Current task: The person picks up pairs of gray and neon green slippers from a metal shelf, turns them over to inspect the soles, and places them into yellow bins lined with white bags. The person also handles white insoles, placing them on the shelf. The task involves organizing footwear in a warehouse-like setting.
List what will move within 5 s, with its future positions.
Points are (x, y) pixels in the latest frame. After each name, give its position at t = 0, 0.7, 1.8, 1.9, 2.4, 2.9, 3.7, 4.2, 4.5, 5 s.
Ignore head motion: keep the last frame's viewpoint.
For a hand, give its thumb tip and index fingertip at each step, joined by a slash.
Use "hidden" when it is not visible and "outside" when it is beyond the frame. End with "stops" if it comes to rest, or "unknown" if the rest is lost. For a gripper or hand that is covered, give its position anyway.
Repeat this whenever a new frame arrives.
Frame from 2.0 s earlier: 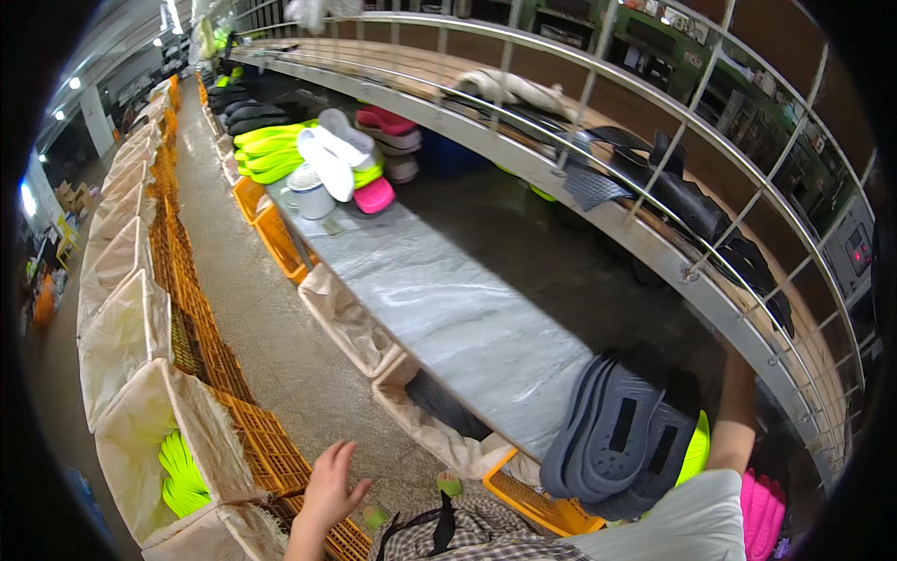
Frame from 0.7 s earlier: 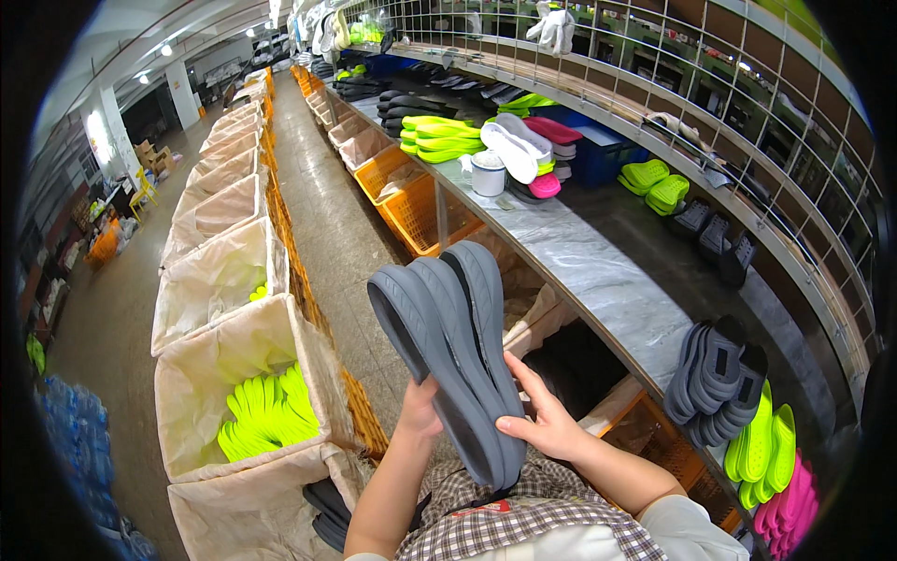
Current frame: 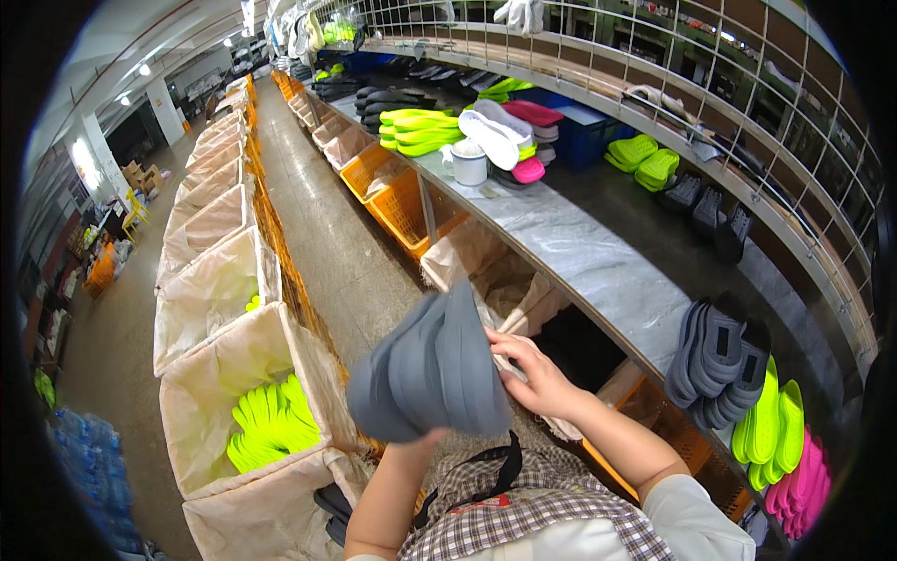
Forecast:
stack of gray slipper soles: (428, 372) (475, 377) (489, 369) (499, 361) (562, 368) (599, 295) (631, 280) stops
stack of gray slipper soles: (732, 233) (732, 233) (732, 233) (732, 233) (732, 233) (732, 233) hidden hidden hidden (513, 282)
left hand: (421, 367)/(433, 340) (470, 368)/(492, 361) (484, 347)/(514, 349) (494, 341)/(529, 345) (536, 345)/(558, 349) (601, 270)/(610, 273) (603, 239)/(591, 233) (514, 310)/(498, 294) (518, 321)/(502, 307) (473, 290)/(459, 270)
right hand: (505, 379)/(492, 347) (525, 405)/(517, 366) (777, 379)/(774, 370) (784, 395)/(788, 375) (591, 384)/(617, 346) (612, 307)/(632, 304) (735, 251)/(740, 252) (748, 253)/(751, 255) (756, 231)/(750, 229) (585, 333)/(585, 273)

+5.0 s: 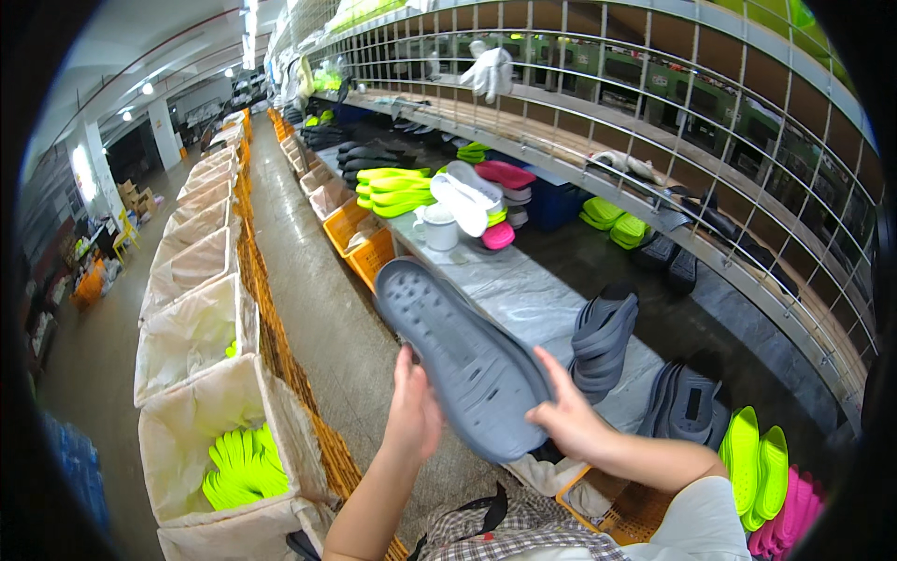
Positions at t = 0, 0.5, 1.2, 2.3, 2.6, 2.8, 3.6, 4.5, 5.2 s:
stack of gray slipper soles: (465, 360) (361, 430) (382, 432) (431, 449) (450, 446) (470, 450) (480, 451) (425, 472) (524, 303)
left hand: (421, 371)/(414, 347) (363, 421)/(397, 409) (392, 439)/(393, 414) (421, 447)/(446, 444) (431, 446)/(457, 443) (446, 447)/(467, 444) (443, 444)/(468, 442) (413, 457)/(440, 454) (502, 315)/(521, 325)
right hand: (533, 414)/(539, 353) (439, 485)/(444, 420) (440, 471)/(438, 429) (476, 487)/(471, 446) (489, 491)/(486, 450) (499, 494)/(494, 454) (695, 407)/(684, 410) (462, 469)/(477, 438) (633, 277)/(635, 264)

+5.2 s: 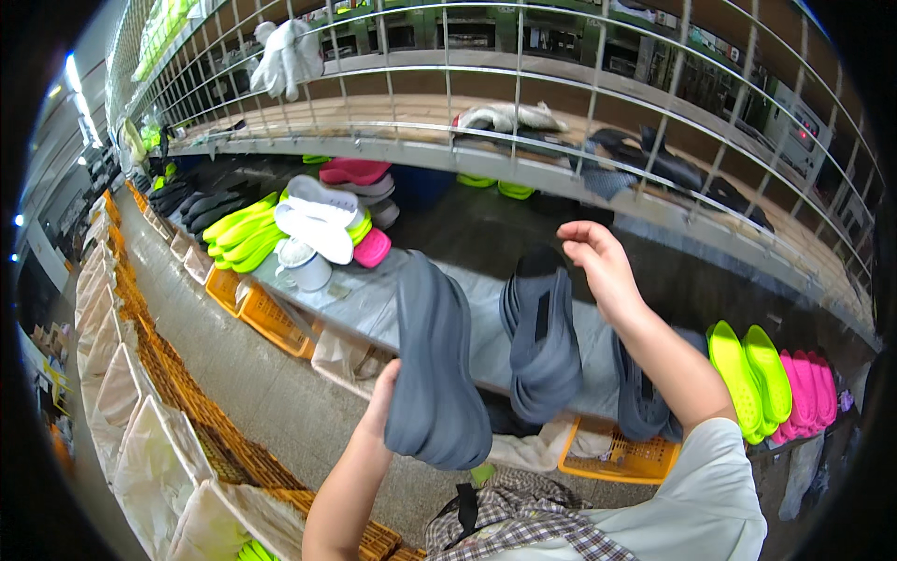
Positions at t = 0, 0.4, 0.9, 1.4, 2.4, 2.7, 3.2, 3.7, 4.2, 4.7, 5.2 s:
stack of gray slipper soles: (541, 337) (549, 369) (562, 380) (560, 376) (283, 362) (229, 383) (168, 300) (155, 248) (113, 266) (106, 251) (103, 237)
stack of gray slipper soles: (435, 367) (476, 350) (475, 367) (436, 414) (162, 401) (137, 394) (118, 350) (129, 285) (129, 258) (121, 238) (120, 229)
left hand: (414, 360)/(441, 357) (469, 338)/(447, 330) (486, 287)/(477, 301) (461, 355)/(468, 343) (160, 447)/(172, 438) (138, 432)/(147, 424) (111, 375)/(119, 372) (112, 301)/(121, 303) (115, 270)/(121, 273) (106, 247)/(113, 249) (107, 237)/(112, 241)
right hand: (559, 258)/(554, 238) (529, 262)/(530, 276) (540, 296)/(536, 301) (551, 311)/(544, 316) (292, 376)/(289, 383) (239, 355)/(240, 368) (164, 294)/(162, 304) (149, 246)/(149, 254) (118, 247)/(116, 256) (113, 229)/(111, 238) (110, 218)/(108, 226)

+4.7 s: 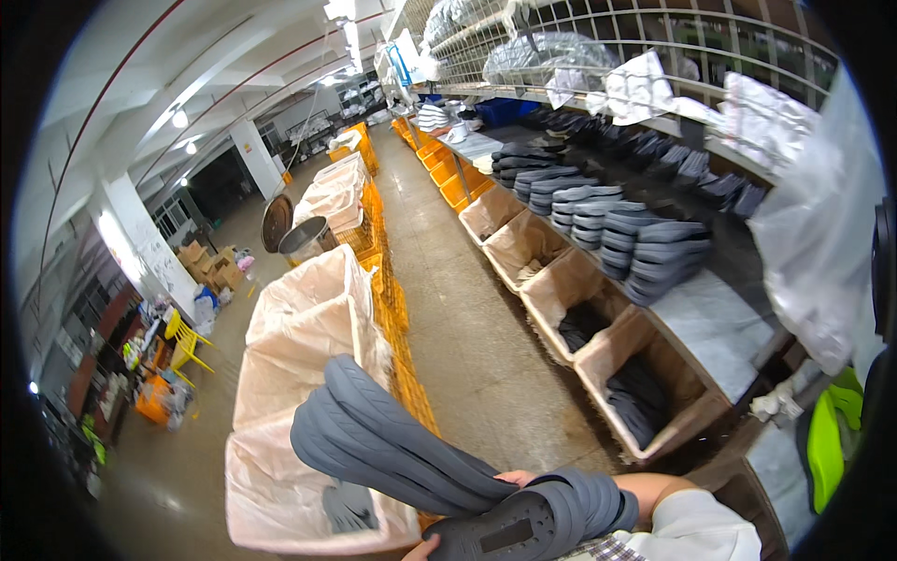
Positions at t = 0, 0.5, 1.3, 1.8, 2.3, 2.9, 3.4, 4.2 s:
stack of gray slipper soles: (390, 446) (356, 271) (354, 204) (310, 226) (313, 246) (308, 227) (302, 205) (324, 195)
stack of gray slipper soles: (530, 519) (454, 337) (335, 271) (308, 299) (324, 294) (322, 282) (310, 268) (294, 238)
left hand: (431, 531)/(461, 528) (387, 343)/(403, 354) (329, 284)/(338, 292) (319, 296)/(326, 308) (341, 280)/(347, 292) (338, 273)/(342, 286) (317, 267)/(320, 277) (290, 244)/(288, 252)
right hand: (493, 480)/(471, 513) (413, 279)/(401, 306) (374, 190)/(374, 191) (312, 216)/(312, 212) (312, 243)/(306, 242) (307, 223)/(302, 226) (306, 199)/(303, 200) (338, 181)/(341, 181)

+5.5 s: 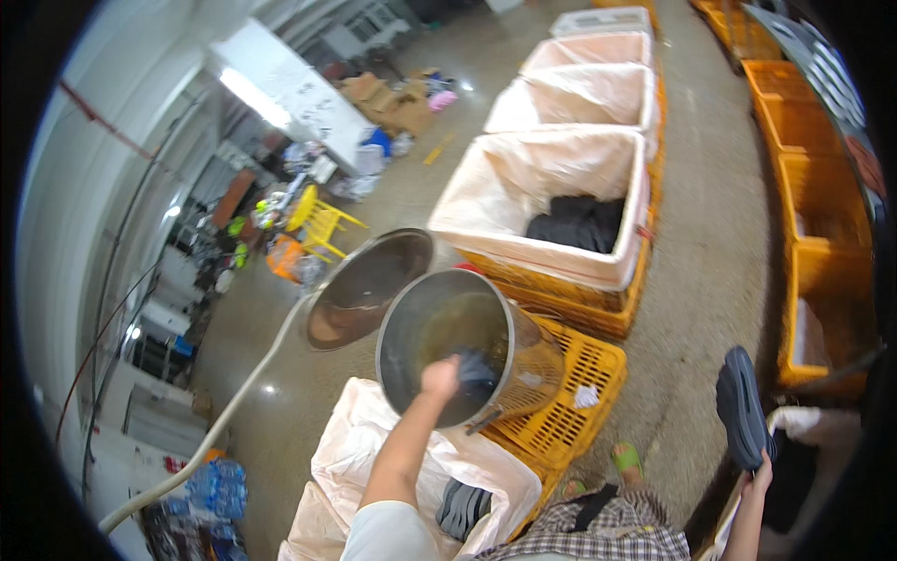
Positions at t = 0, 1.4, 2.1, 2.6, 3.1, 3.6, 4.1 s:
stack of gray slipper soles: (743, 410) (708, 385) outside outside hidden hidden hidden
stack of gray slipper soles: (474, 376) (341, 444) outside hidden hidden hidden hidden
left hand: (451, 374)/(453, 366) (337, 496)/(340, 492) unknown
right hand: (765, 447)/(758, 450) (746, 403)/(744, 407) outside outside outside unknown

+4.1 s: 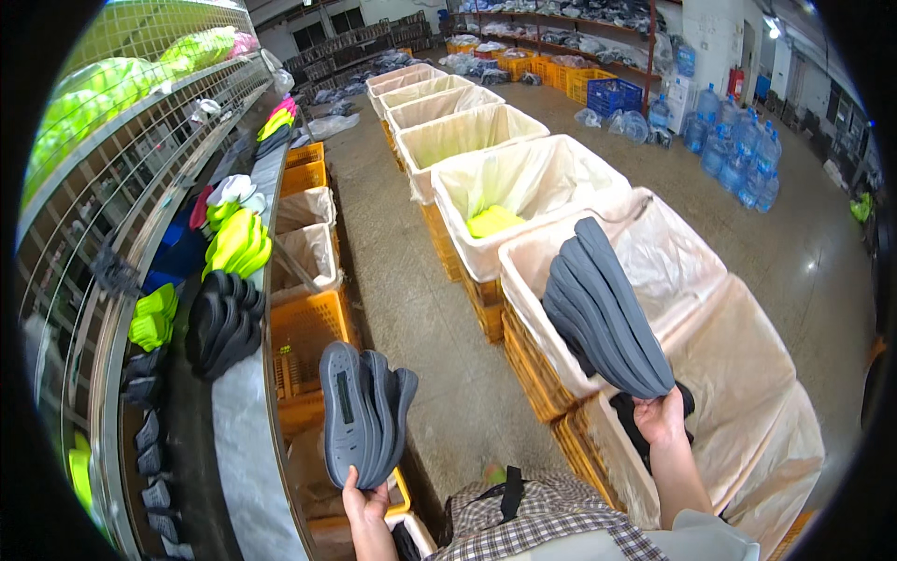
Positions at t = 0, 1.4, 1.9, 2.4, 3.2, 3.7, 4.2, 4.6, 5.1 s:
stack of gray slipper soles: (605, 309) (436, 105) (446, 108) (452, 146) (449, 148) (449, 148) (449, 148) hidden hidden
stack of gray slipper soles: (364, 414) (328, 138) (384, 99) (437, 92) (464, 124) (464, 144) (464, 138) hidden hidden
left hand: (348, 465)/(358, 459) (312, 145)/(315, 152) (360, 100)/(362, 104) (416, 86)/(418, 89) (472, 136)/(474, 138) (460, 142)/(473, 138) (459, 136)/(471, 131) (417, 114)/(427, 118) (388, 125)/(393, 130)
right hand: (660, 375)/(655, 376) (443, 114)/(443, 117) (451, 103)/(457, 103) (441, 145)/(446, 147) (433, 144)/(437, 147) (437, 146)/(448, 146) (434, 142)/(445, 145) (400, 119)/(403, 120) (262, 165)/(258, 165)

